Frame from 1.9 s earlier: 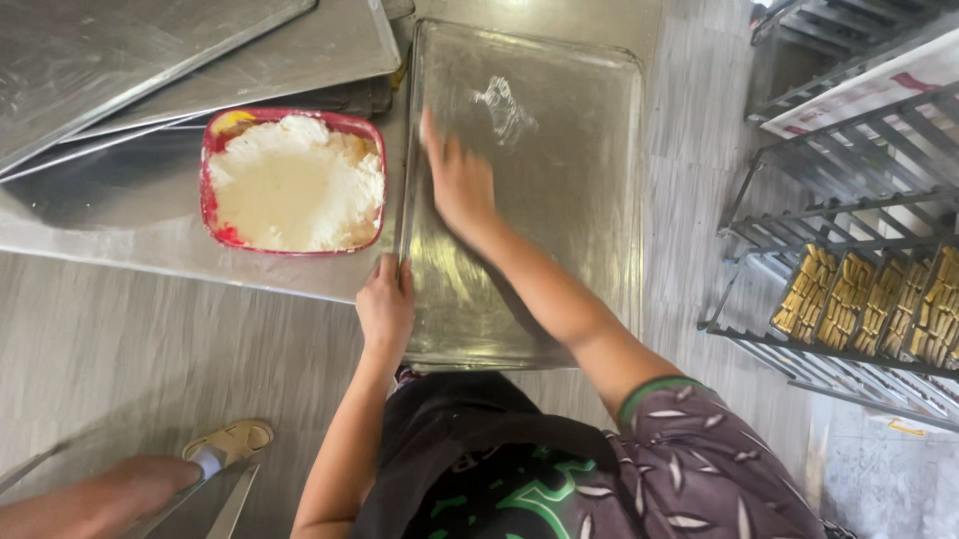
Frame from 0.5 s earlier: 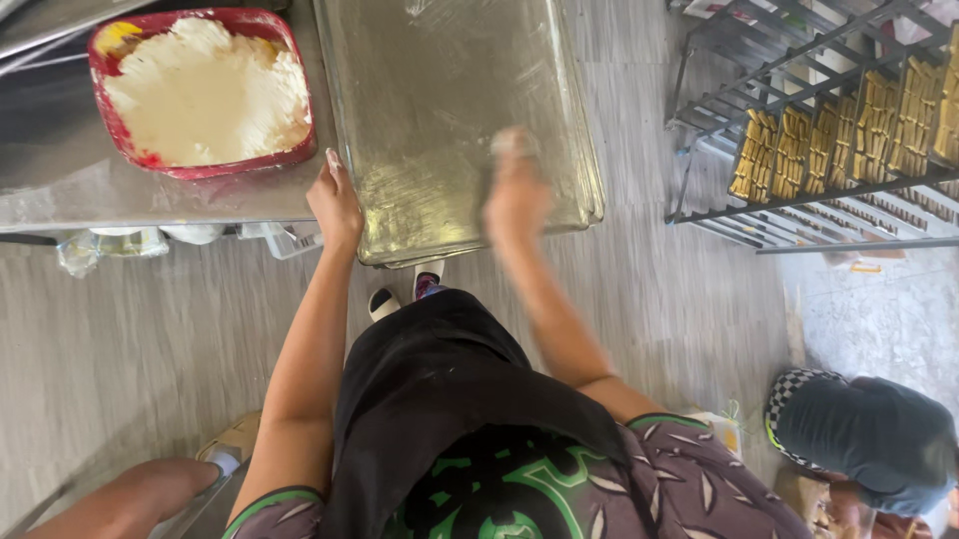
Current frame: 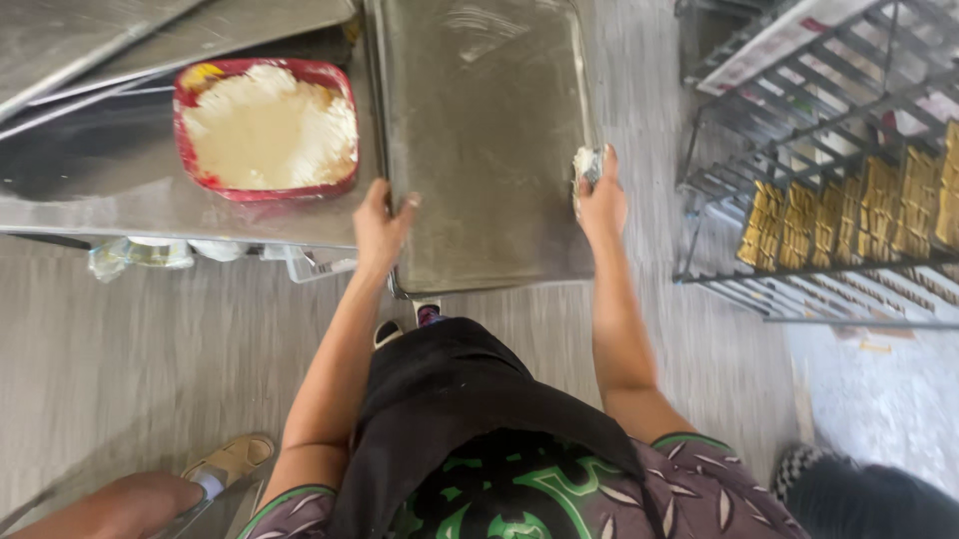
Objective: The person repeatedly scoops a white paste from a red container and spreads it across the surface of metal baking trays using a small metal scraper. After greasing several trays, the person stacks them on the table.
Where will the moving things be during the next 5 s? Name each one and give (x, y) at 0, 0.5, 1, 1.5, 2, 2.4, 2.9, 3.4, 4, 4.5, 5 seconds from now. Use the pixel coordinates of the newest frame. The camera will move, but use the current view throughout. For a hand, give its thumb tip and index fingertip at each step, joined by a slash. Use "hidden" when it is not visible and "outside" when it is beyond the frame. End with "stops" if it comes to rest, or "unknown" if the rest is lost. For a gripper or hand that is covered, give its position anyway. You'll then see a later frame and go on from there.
small paste-coated metal scraper: (586, 174) (429, 147) (242, 114) (365, 73) (415, 174) (479, 100) (559, 6) (559, 85) (526, 172) (578, 154) (388, 170)
metal baking tray: (487, 138) (270, 37) outside stops
metal baking tray: hidden (476, 135) (476, 135) (476, 135) (476, 135) (476, 135) (476, 135) (473, 146) (472, 135) (470, 131) (263, 13)
left hand: (414, 197)/(397, 200) (239, 138)/(204, 125) (163, 115)/(122, 97) (292, 185)/(281, 180) (371, 198)/(366, 198) (364, 195)/(369, 206) (380, 191)/(374, 207) (378, 199)/(377, 212) (372, 187)/(374, 201) (413, 195)/(396, 198) (226, 116)/(195, 106)
right hand: (587, 181)/(618, 144) (427, 163)/(433, 113) (266, 139)/(224, 79) (366, 80)/(346, 35) (435, 178)/(395, 165) (427, 181)/(375, 150) (548, 4)/outside (549, 101)/(561, 61) (520, 189)/(534, 154) (583, 165)/(612, 126) (385, 189)/(412, 119)

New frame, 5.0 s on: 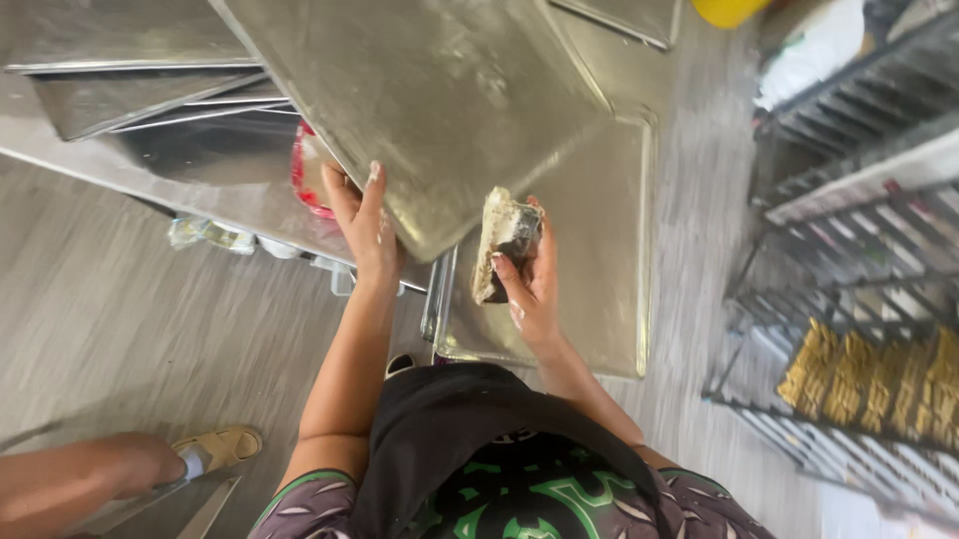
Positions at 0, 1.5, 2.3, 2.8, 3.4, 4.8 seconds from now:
small paste-coated metal scraper: (505, 244) (519, 145) (478, 238) (647, 139) (531, 230) (539, 205)
metal baking tray: (420, 82) (261, 46) stops
metal baking tray: (551, 243) (551, 243) (551, 243) (551, 243) (548, 217) (387, 77)
left hand: (381, 171)/(359, 157) (450, 257)/(435, 239) (441, 242)/(439, 249) (451, 243)/(444, 252) (442, 227)/(455, 247) (348, 156)/(325, 148)
right hand: (499, 260)/(538, 205) (529, 176)/(503, 140) (479, 247)/(471, 200) (640, 146)/(660, 119) (548, 240)/(563, 210) (538, 221)/(559, 175)

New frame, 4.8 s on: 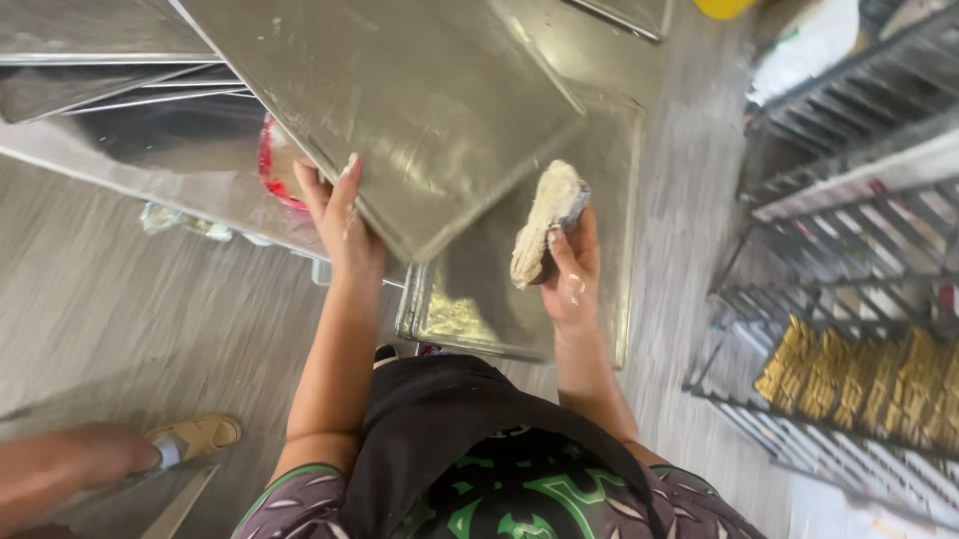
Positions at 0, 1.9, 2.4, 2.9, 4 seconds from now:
small paste-coated metal scraper: (550, 222) (530, 204) (562, 264) (581, 221) (502, 168)
metal baking tray: (527, 240) (527, 240) (527, 240) (527, 240) (303, 58)
left hand: (356, 169)/(332, 160) (442, 244)/(438, 209) (442, 243)/(439, 207) (442, 246)/(441, 213) (289, 121)/(248, 100)
right hand: (549, 238)/(570, 191) (537, 228)/(551, 194) (571, 281)/(556, 286) (584, 231)/(571, 234) (492, 179)/(538, 122)

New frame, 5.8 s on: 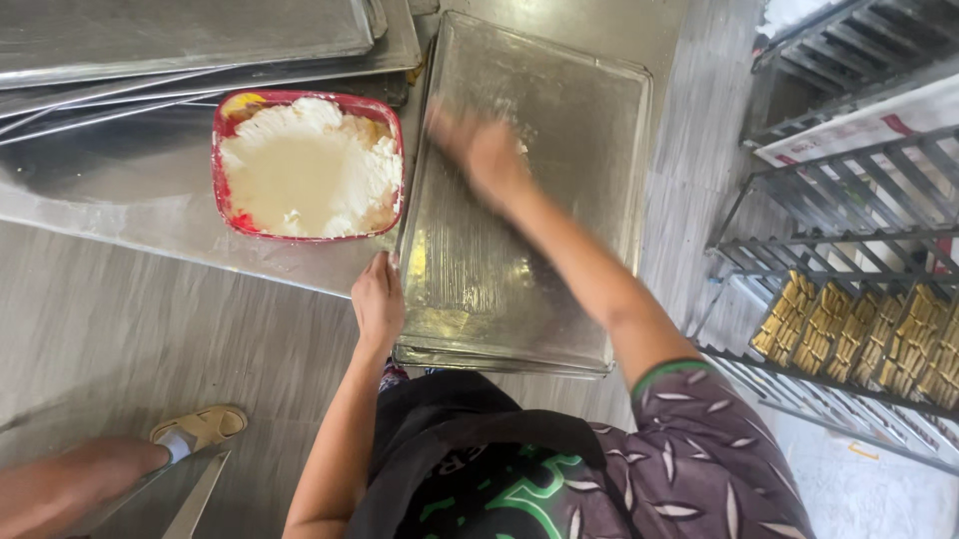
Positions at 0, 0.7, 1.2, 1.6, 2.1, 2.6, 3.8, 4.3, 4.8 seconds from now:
small paste-coated metal scraper: (450, 132) (491, 154) (470, 248) (588, 275) (650, 256) (463, 256) (445, 81) (451, 197) (451, 275)
metal baking tray: (524, 192) (524, 192) (524, 192) (517, 191) (531, 187) (274, 62) (223, 58) stops
left hand: (391, 262)/(393, 269) (405, 253)/(396, 266) (398, 251)/(406, 260) (416, 251)/(411, 262) (465, 264)/(453, 262) (313, 195)/(264, 169) (399, 275)/(388, 237) (409, 275)/(402, 233) (422, 272)/(416, 232)
right hand: (461, 149)/(434, 122) (513, 161)/(519, 140) (497, 240)/(508, 211) (571, 287)/(581, 257) (643, 265)/(687, 240) (458, 271)/(509, 237) (462, 115)/(446, 70) (461, 187)/(465, 156) (494, 258)/(487, 249)

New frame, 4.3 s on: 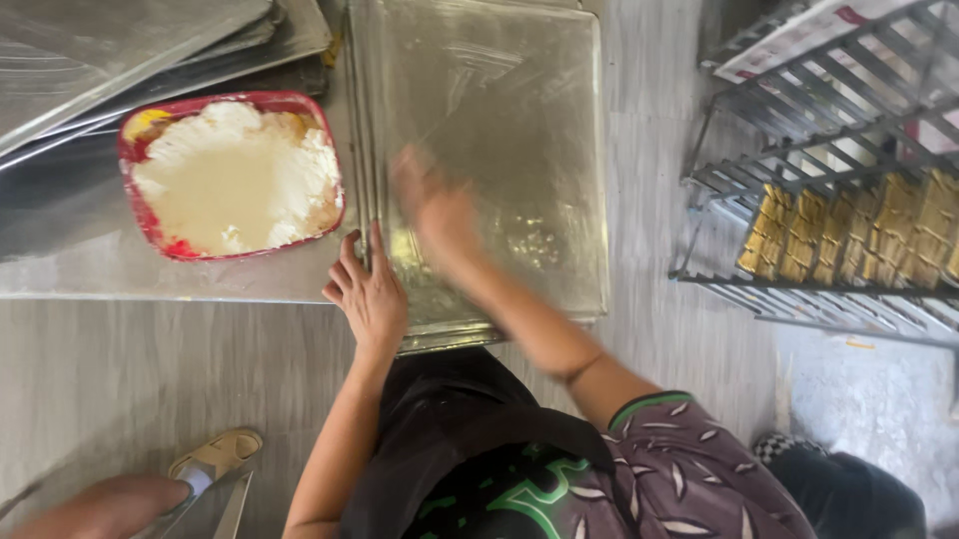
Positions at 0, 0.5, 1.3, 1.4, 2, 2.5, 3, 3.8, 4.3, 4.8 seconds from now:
small paste-coated metal scraper: (411, 177) (428, 259) (601, 180) (614, 193) (485, 82) (272, 220) (232, 184) (359, 44) (436, 26) (444, 166)
metal baking tray: (491, 162) (491, 162) (491, 162) (489, 164) (258, 144) outside stops
left hand: (385, 266)/(368, 224) (398, 261)/(382, 221) (397, 256)/(383, 224) (409, 249)/(394, 237) (224, 267)/(186, 260) (85, 143)/(44, 116) (232, 259)/(227, 238) (331, 263)/(307, 232) (335, 264)/(306, 234) (339, 251)/(314, 218)
right hand: (419, 164)/(417, 129) (468, 234)/(461, 225) (609, 183)/(640, 155) (615, 186)/(652, 165) (478, 95)/(527, 34) (281, 231)/(253, 171) (269, 195)/(211, 160) (368, 91)/(334, 63) (445, 54)/(447, 9) (465, 177)/(472, 154)

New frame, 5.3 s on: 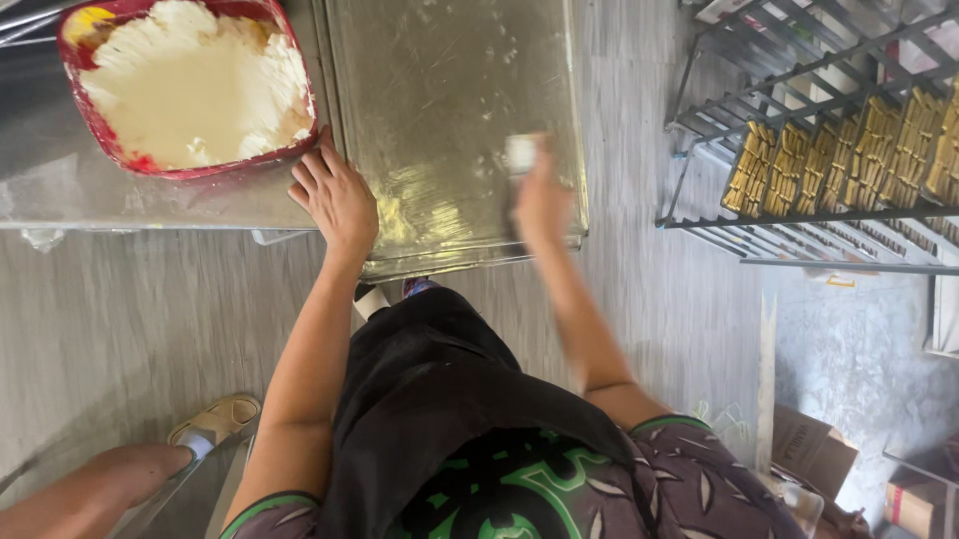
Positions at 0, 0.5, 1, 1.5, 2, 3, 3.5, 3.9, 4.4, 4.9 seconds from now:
small paste-coated metal scraper: (521, 157) (582, 101) (588, 65) outside outside (351, 147) (426, 185) (372, 168) (592, 142) (532, 85)
metal baking tray: (454, 97) (454, 97) (430, 50) outside outside stops
metal baking tray: hidden hidden hidden (448, 104) (448, 104) (448, 104) (448, 104) (448, 104) (462, 110) (414, 64)
left hand: (356, 170)/(327, 129) (363, 184)/(349, 137) (345, 143)/(327, 138) outside (293, 188)/(251, 166) (339, 186)/(323, 148) (348, 189)/(332, 150) (352, 190)/(338, 149) (381, 174)/(363, 173) (315, 136)/(289, 102)
right hand: (525, 173)/(536, 151) (558, 125)/(579, 90) (575, 59)/(612, 20) outside outside (439, 74)/(439, 94) (463, 180)/(470, 181) (411, 169)/(405, 171) (579, 139)/(620, 115) (523, 82)/(556, 47)

